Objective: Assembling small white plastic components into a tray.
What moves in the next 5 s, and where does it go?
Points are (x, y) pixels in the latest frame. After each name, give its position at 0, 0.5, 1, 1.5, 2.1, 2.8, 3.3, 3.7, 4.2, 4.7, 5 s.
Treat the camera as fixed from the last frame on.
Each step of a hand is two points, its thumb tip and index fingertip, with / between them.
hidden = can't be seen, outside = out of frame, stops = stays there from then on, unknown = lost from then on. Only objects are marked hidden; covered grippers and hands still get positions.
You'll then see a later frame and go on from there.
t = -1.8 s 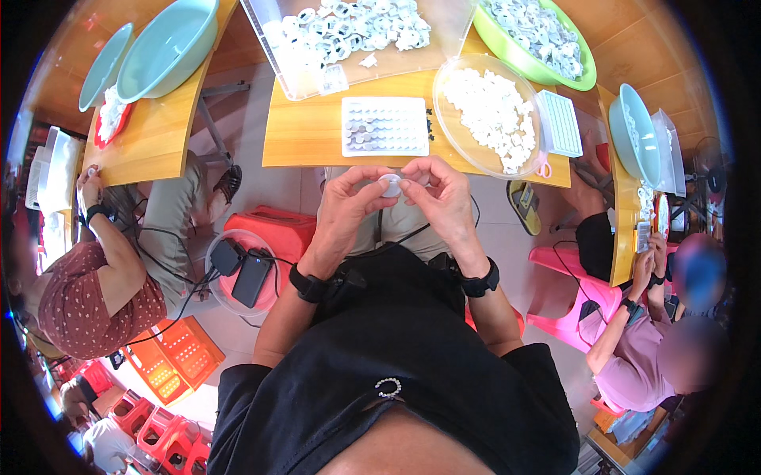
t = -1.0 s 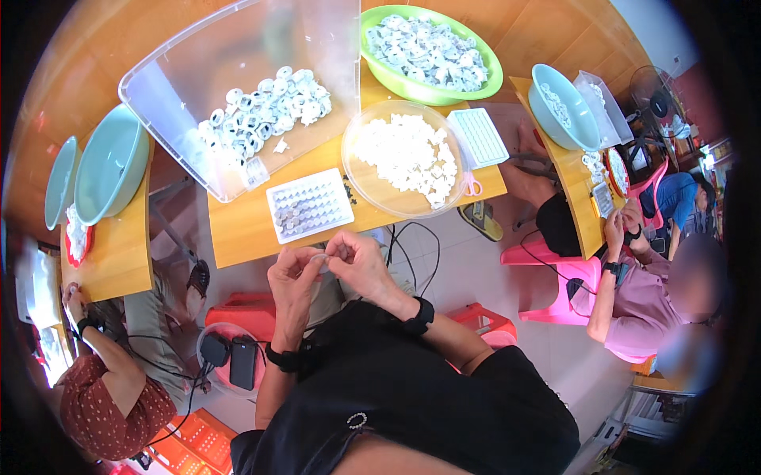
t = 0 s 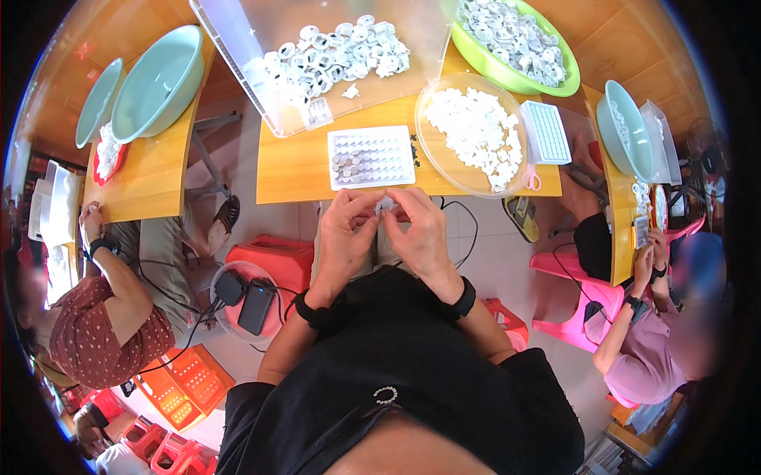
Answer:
round white plastic housing: (385, 204) (387, 208) (384, 202) (382, 208) (513, 151) (548, 77) hidden hidden hidden hidden hidden
round white plastic housing: (351, 91) (351, 91) (351, 91) (351, 91) (351, 91) (351, 91) (351, 91) (346, 94) (359, 91) (341, 140) (346, 185)
left hand: (376, 218)/(381, 192) (371, 221)/(384, 201) (383, 211)/(382, 196) (374, 213)/(378, 204) (304, 162)/(301, 147) (294, 162)/(293, 149) (306, 153)/(304, 143) (305, 152)/(304, 144) (308, 149)/(307, 142) (299, 150)/(297, 138) (325, 177)/(350, 166)
right hand: (389, 212)/(389, 194) (387, 214)/(392, 202) (388, 209)/(392, 198) (385, 214)/(388, 203) (506, 154)/(509, 149) (548, 78)/(548, 69) (400, 152)/(398, 146) (354, 111)/(351, 94) (361, 95)/(358, 85) (359, 149)/(345, 109) (363, 198)/(348, 154)

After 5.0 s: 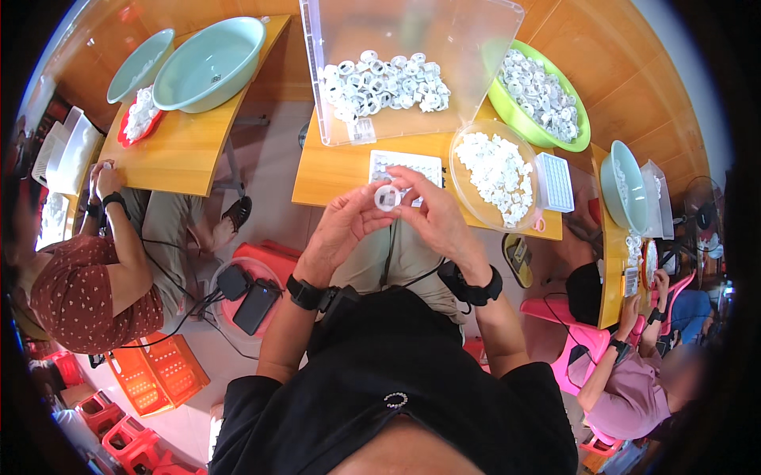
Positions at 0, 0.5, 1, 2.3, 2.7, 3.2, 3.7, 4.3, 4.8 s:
round white plastic housing: (388, 197) (375, 217) (382, 215) (367, 212) (366, 213) (377, 217) stops
silver button cell battery: hidden hidden hidden hidden (395, 173) (379, 217) stops
left hand: (366, 188)/(387, 184) (362, 213)/(373, 205) (364, 211)/(375, 206) (349, 207)/(361, 205) (348, 208)/(360, 206) (365, 213)/(374, 206) (371, 216)/(379, 210) (374, 214)/(382, 208) (363, 211)/(375, 206)
right hand: (398, 213)/(393, 170) (405, 208)/(406, 184) (391, 211)/(387, 208) (392, 172)/(395, 167) (397, 174)/(399, 170) (391, 217)/(386, 208) (392, 232)/(381, 218) (394, 221)/(392, 213) (405, 219)/(403, 208)

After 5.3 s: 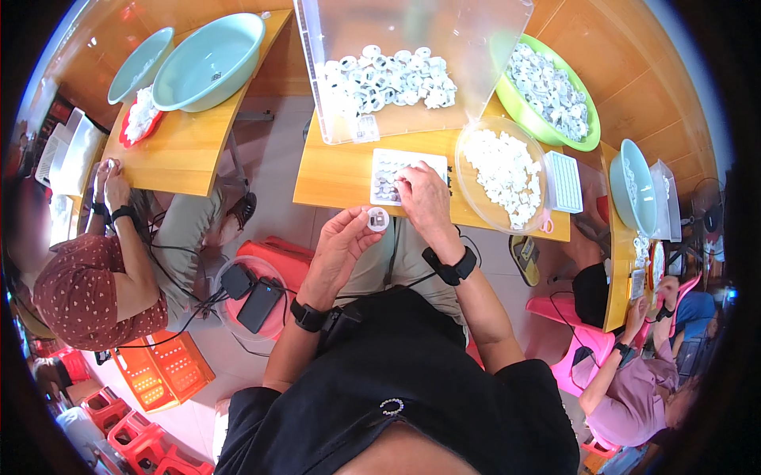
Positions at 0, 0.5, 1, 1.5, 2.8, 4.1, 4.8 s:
round white plastic housing: (377, 218) (384, 217) (397, 219) (400, 222) (414, 224) (394, 226) (394, 228)
silver button cell battery: hidden (391, 210) (399, 219) (402, 221) (414, 224) (394, 226) (394, 228)
left hand: (361, 215)/(371, 210) (368, 212)/(380, 206) (386, 214)/(396, 209) (393, 216)/(401, 210) (408, 220)/(415, 215) (379, 218)/(388, 214) (379, 221)/(390, 217)
right hand: (400, 182)/(401, 182) (403, 212)/(402, 204) (410, 227)/(408, 214) (410, 225)/(411, 216) (419, 222)/(425, 213) (497, 198)/(498, 192) (504, 193)/(504, 184)

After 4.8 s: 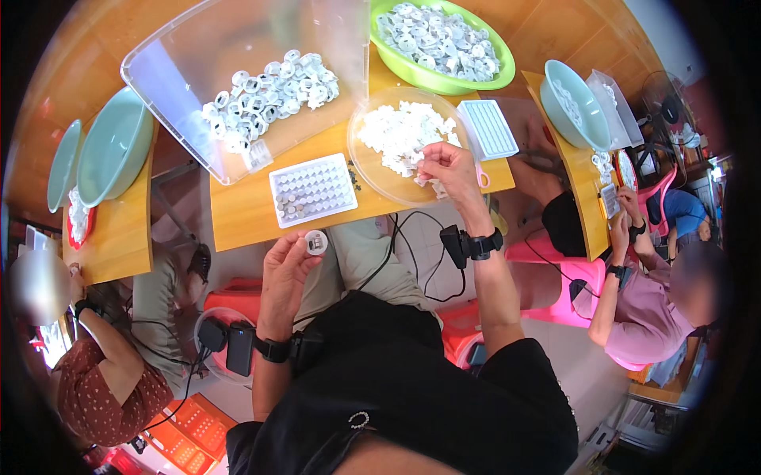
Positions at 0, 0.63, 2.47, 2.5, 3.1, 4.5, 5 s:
round white plastic housing: (315, 242) (323, 242) (332, 247) (332, 247) (334, 242) (334, 239) (342, 237)
small white plastic cover: (421, 158) (327, 240) (332, 247) (332, 247) hidden hidden hidden
left hand: (297, 241)/(307, 232) (308, 240)/(319, 229) (327, 243)/(327, 239) (328, 243)/(328, 239) (332, 242)/(330, 242) (320, 248)/(330, 229) (324, 248)/(337, 228)
right hand: (421, 164)/(418, 154) (337, 242)/(332, 236) (339, 244)/(338, 236) (339, 244)/(337, 237) (337, 244)/(339, 241) (334, 244)/(339, 231) (341, 243)/(346, 233)

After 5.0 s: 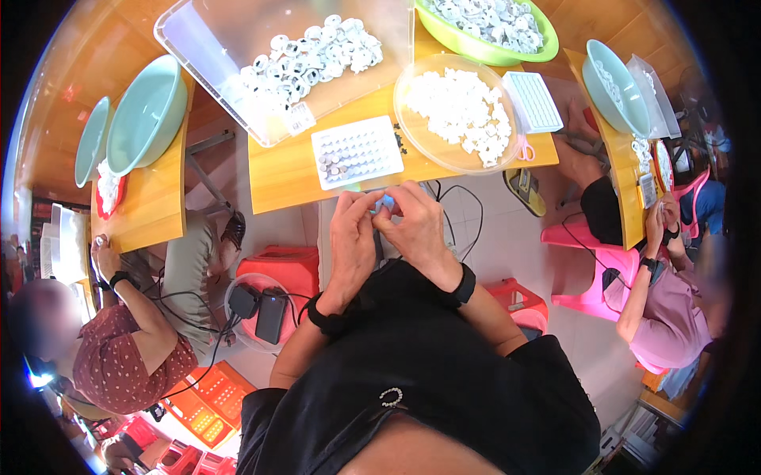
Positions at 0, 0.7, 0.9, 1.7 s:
round white plastic housing: (385, 203) (375, 200) (369, 200) (540, 13)
left hand: (366, 213)/(381, 193) (371, 206)/(367, 194) (366, 208)/(363, 197) (286, 164)/(283, 157)
right hand: (384, 209)/(390, 199) (383, 205)/(382, 191) (377, 207)/(376, 192) (530, 10)/outside

